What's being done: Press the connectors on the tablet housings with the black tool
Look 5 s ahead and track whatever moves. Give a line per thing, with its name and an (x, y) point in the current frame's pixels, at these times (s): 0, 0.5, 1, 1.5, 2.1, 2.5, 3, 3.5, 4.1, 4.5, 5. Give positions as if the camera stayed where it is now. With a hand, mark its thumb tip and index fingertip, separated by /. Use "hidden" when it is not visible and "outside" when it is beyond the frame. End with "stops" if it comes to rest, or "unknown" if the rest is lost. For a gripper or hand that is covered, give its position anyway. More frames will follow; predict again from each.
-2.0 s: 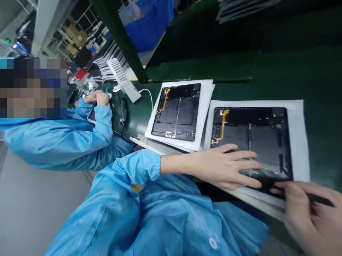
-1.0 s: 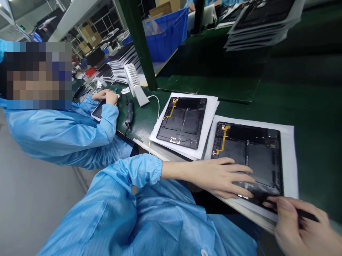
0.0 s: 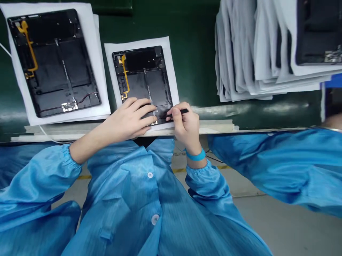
black tweezers: (179, 112) (176, 113) (177, 111) (190, 106) (182, 105) (184, 106) (185, 105) (186, 106) (183, 108) (182, 109) (186, 106)
left hand: (149, 123)/(154, 119) (150, 124)/(155, 121) (149, 123)/(156, 120) (151, 123)/(157, 118) (154, 123)/(161, 117) (156, 121)/(161, 116) (156, 121)/(163, 114) (156, 122)/(165, 114) (156, 122)/(165, 113) (152, 123)/(159, 117) (161, 111)/(153, 113)
right hand: (174, 109)/(167, 117) (170, 109)/(166, 118) (171, 107)/(166, 116) (191, 100)/(179, 109) (176, 102)/(172, 110) (180, 103)/(173, 110) (182, 100)/(176, 110) (182, 102)/(175, 111) (180, 104)/(174, 112) (177, 104)/(170, 113) (186, 98)/(175, 108)

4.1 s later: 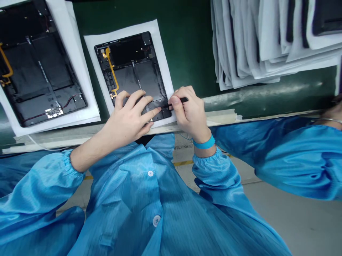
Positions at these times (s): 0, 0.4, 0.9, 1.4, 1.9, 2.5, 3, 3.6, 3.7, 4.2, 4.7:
left hand: (151, 119)/(159, 109) (146, 121)/(153, 114) (155, 107)/(147, 110) (155, 110)/(144, 108) (150, 111)/(144, 110) (154, 112)/(145, 109) (148, 110)/(147, 110) (144, 125)/(154, 118) (142, 126)/(155, 118) (144, 122)/(154, 118) (148, 120)/(157, 113)
right hand: (173, 98)/(169, 107) (170, 99)/(164, 109) (179, 91)/(170, 103) (179, 95)/(169, 105) (177, 95)/(168, 106) (176, 96)/(170, 107) (174, 96)/(166, 107) (163, 102)/(160, 109) (162, 102)/(160, 109) (172, 90)/(169, 101) (178, 92)/(169, 101)

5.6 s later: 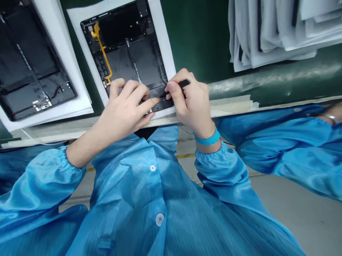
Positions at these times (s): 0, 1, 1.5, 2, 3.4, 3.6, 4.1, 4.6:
black tweezers: (177, 87) (176, 90) (176, 89) (179, 89) (189, 81) (190, 81) (189, 80) (184, 83)
left hand: (151, 111)/(157, 100) (151, 111)/(156, 101) (151, 111)/(158, 101) (150, 111)/(158, 101) (167, 87)/(152, 93) (166, 90)/(152, 93) (158, 93)/(154, 93) (160, 91)/(162, 99)
right hand: (168, 84)/(165, 95) (170, 86)/(167, 97) (171, 85)/(167, 97) (174, 84)/(168, 97) (195, 71)/(177, 82) (194, 70)/(179, 84) (192, 67)/(177, 86) (183, 71)/(172, 90)

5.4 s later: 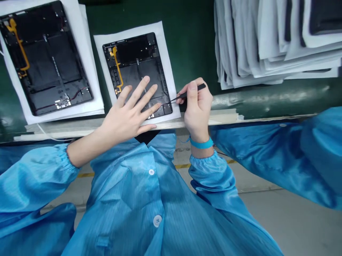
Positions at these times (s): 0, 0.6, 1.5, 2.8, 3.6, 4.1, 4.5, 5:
black tweezers: (189, 92) (149, 153) (102, 165) outside (154, 137) (181, 119) (165, 92) (164, 98)
black tablet housing on white sheet: (138, 77) (142, 87) (63, 83) (54, 68) stops
black tablet housing on white sheet: (326, 16) (326, 16) (326, 16) outside (143, 78) (136, 83) (133, 80) (133, 80)
left hand: (153, 126)/(163, 108) (113, 49)/(118, 44) outside/(3, 30) outside (113, 30)/(114, 31) (118, 51)/(115, 47) (135, 100)/(137, 92) (143, 122)/(148, 118)
right hand: (193, 80)/(179, 95) (148, 141)/(137, 150) (89, 162)/(87, 171) outside (156, 125)/(136, 126) (184, 102)/(168, 117) (158, 86)/(159, 100) (152, 94)/(157, 107)

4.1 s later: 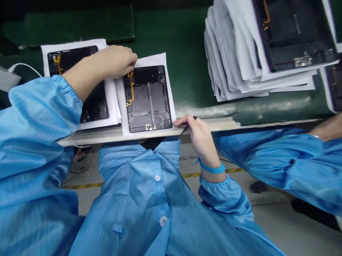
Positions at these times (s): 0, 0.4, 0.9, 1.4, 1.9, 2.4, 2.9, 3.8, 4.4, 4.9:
black tweezers: (188, 127) (172, 105) (171, 109) (174, 108) (179, 111) (178, 116) (172, 119) (174, 119) (172, 119) (171, 120)
left hand: (131, 73)/(130, 71) (148, 111)/(149, 105) (153, 130)/(157, 126) (155, 129)/(158, 126) (155, 129)/(160, 126) (155, 131)/(158, 124) (153, 131)/(154, 127) stops
right hand: (189, 112)/(175, 125) (168, 101)/(167, 111) (163, 106)/(165, 117) (165, 108)/(168, 118) (172, 108)/(170, 118) (172, 114)/(169, 122) (167, 116)/(164, 125) stops

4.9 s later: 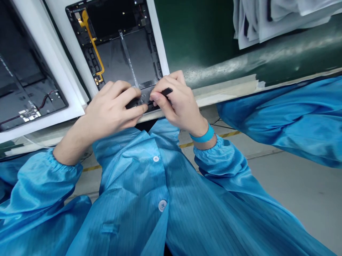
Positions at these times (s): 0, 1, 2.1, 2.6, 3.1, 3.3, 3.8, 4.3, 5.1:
black tweezers: (161, 96) (178, 78) (176, 83) (188, 84) (160, 142) (154, 140) (180, 96) (174, 95) (101, 100)
black tablet housing on white sheet: (116, 53) (116, 53) (116, 53) (116, 53) (126, 63) (126, 64) (125, 61) (96, 62) outside
left hand: (141, 113)/(144, 111) (140, 113)/(149, 104) (145, 109)/(148, 101) (133, 81)/(139, 60) outside outside (80, 2)/outside unknown
right hand: (152, 94)/(152, 102) (173, 70)/(164, 87) (173, 73)/(161, 89) (189, 72)/(173, 91) (164, 130)/(152, 145) (156, 127)/(139, 135) (172, 95)/(160, 105) (170, 90)/(163, 103) (78, 61)/(94, 92)

